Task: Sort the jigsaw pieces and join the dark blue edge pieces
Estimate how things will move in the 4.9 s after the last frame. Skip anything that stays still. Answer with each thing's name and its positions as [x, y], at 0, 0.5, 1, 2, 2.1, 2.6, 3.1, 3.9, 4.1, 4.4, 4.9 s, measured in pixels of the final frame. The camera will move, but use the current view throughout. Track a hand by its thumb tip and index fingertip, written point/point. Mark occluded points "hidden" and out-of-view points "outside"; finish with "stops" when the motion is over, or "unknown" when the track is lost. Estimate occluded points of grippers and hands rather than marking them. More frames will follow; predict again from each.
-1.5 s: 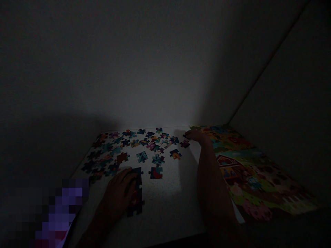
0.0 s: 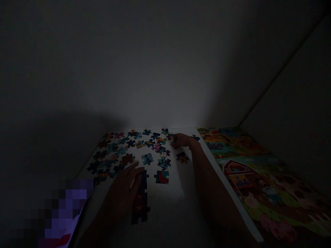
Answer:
pink jigsaw piece: [157, 147] [157, 147] [155, 149] [151, 153] stops
left hand: [138, 175]/[143, 169] [151, 156]/[157, 151] [152, 151]/[153, 148] [143, 152]/[149, 147] [142, 152]/[148, 146] [130, 151]/[136, 143] [134, 151]/[139, 145] [137, 152]/[144, 147] [137, 152]/[143, 147] stops
right hand: [173, 147]/[173, 144] [166, 143]/[160, 142] [172, 137]/[170, 136] [173, 135]/[172, 133] [172, 137]/[172, 134] stops

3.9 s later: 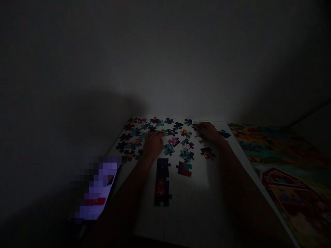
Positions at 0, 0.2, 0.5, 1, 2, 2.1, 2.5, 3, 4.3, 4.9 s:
left hand: [159, 139]/[165, 135] [159, 139]/[165, 135] [157, 138]/[164, 136] [157, 138]/[163, 136] [164, 133]/[168, 129] [164, 133]/[168, 129] [165, 134]/[169, 133] [162, 138]/[166, 136] [154, 139]/[157, 133] [170, 154]/[170, 146]

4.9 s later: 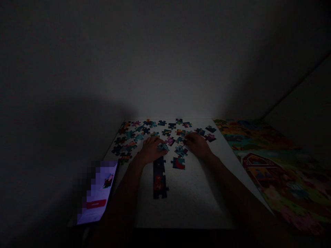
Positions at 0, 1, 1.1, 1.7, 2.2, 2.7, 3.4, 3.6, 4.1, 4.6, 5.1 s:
left hand: [165, 151]/[164, 145] [165, 149]/[165, 142] [166, 152]/[167, 143] [157, 145]/[165, 139] [162, 147]/[167, 141] [169, 145]/[172, 142] [171, 146]/[178, 142] [175, 161]/[183, 159] [144, 167]/[150, 159] [153, 141]/[155, 135] [160, 143]/[162, 140]
right hand: [188, 140]/[184, 139] [184, 143]/[181, 143] [184, 143]/[181, 142] [184, 142]/[181, 142] [185, 142]/[181, 141] [188, 140]/[184, 139] [180, 146]/[178, 147] [177, 150]/[179, 151] [181, 145]/[180, 146] [183, 142]/[181, 144] [183, 142]/[181, 143]

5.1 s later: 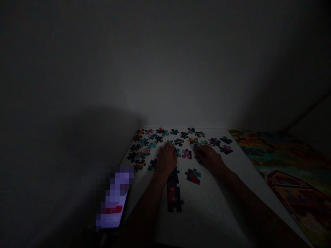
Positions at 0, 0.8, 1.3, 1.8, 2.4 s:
left hand: [173, 152]/[175, 149] [168, 150]/[169, 145] [173, 151]/[172, 145] [172, 150]/[170, 144] [172, 148]/[168, 143]
right hand: [197, 152]/[194, 153] [197, 152]/[194, 153] [197, 152]/[194, 153] [222, 141]/[217, 139] [238, 144]/[231, 140]

